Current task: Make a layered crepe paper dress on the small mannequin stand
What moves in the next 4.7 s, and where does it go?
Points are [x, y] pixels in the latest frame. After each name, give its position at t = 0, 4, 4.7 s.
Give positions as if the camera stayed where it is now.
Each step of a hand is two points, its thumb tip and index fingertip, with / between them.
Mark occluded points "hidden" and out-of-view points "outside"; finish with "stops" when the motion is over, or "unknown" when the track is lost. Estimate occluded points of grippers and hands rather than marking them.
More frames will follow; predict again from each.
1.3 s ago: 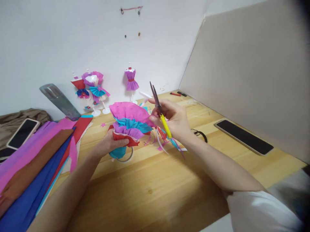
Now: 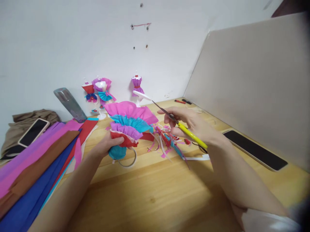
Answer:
layered crepe paper dress on small mannequin stand: [128, 126] [132, 135] [133, 136]
scissors with yellow and red handles: [177, 122] [175, 126] [171, 127]
left hand: [126, 140]/[129, 142] [119, 150]/[123, 158] [122, 149]/[129, 156]

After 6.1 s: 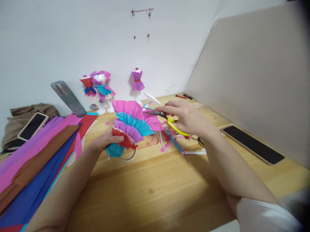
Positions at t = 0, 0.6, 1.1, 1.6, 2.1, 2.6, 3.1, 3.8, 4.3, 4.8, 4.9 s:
layered crepe paper dress on small mannequin stand: [129, 127] [115, 120] [104, 134] [112, 136] [111, 136] [111, 135] [111, 135] [108, 137] [109, 137] [107, 136] [105, 134]
scissors with yellow and red handles: [169, 119] [153, 109] [142, 119] [145, 119] [144, 120] [143, 120] [143, 119] [147, 116] [145, 120] [147, 116] [147, 116]
left hand: [125, 140]/[130, 144] [111, 135]/[116, 140] [99, 149]/[111, 151] [106, 149]/[115, 155] [108, 149]/[116, 155] [108, 149]/[118, 154] [107, 149]/[116, 155] [99, 150]/[108, 159] [102, 152]/[109, 161] [101, 152]/[111, 160] [106, 149]/[114, 150]
right hand: [162, 119]/[153, 111] [148, 110]/[139, 104] [136, 121]/[127, 116] [141, 120]/[130, 114] [141, 120]/[130, 118] [132, 124]/[132, 122] [131, 124]/[134, 121] [134, 125]/[137, 120] [132, 127]/[130, 117] [134, 125]/[136, 119] [133, 123]/[140, 121]

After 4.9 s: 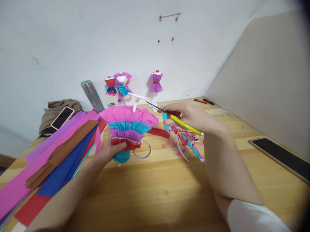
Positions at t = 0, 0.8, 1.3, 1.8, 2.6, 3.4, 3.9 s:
layered crepe paper dress on small mannequin stand: [127, 130] [117, 123] [118, 123] [120, 123] hidden [132, 133] [132, 132]
scissors with yellow and red handles: [171, 116] [166, 120] stops
left hand: [128, 143]/[132, 145] [121, 137]/[118, 129] unknown
right hand: [158, 122]/[161, 120] [150, 125]/[157, 123] [150, 130]/[154, 128] [152, 130]/[150, 123] [151, 129]/[149, 115] [152, 127]/[151, 116] [154, 124]/[154, 118]

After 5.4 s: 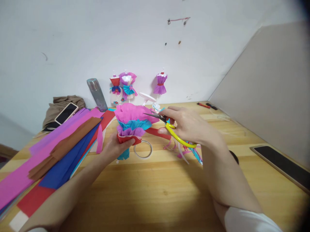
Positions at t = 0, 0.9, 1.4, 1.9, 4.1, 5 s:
left hand: [138, 140]/[136, 135] [139, 140]/[136, 135] [135, 148]/[133, 140] [137, 146]/[136, 139] unknown
right hand: [154, 128]/[157, 119] [153, 124]/[161, 123] [158, 127]/[161, 121] [158, 129]/[156, 120] [157, 131]/[157, 125] [157, 132]/[156, 126]

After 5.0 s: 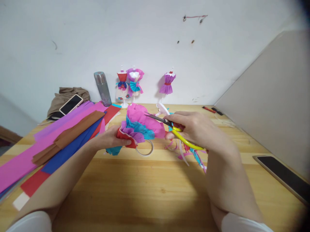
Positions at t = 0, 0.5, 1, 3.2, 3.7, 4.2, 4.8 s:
layered crepe paper dress on small mannequin stand: [137, 128] [136, 127] [136, 126] [131, 119] [132, 120] [138, 129] [131, 132]
scissors with yellow and red handles: [174, 127] [176, 126] hidden [169, 122] [172, 120] [170, 124] [169, 133]
left hand: [133, 143]/[130, 138] [133, 141]/[130, 137] [136, 137]/[137, 138] [137, 132]/[133, 129] [136, 132]/[136, 133] [133, 135]/[137, 143] [128, 136]/[134, 142]

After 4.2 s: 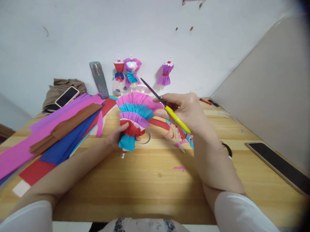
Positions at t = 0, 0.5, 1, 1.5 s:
layered crepe paper dress on small mannequin stand: [135, 117] [128, 120] [138, 126] [137, 123]
scissors with yellow and red handles: [166, 107] [165, 116] [171, 114] [175, 110]
left hand: [130, 122]/[134, 131] [125, 124]/[131, 131] [131, 132]/[141, 139] [129, 127]/[138, 135]
right hand: [148, 110]/[166, 115] [147, 118]/[149, 117] [154, 119]/[167, 120] [157, 117]/[169, 112]

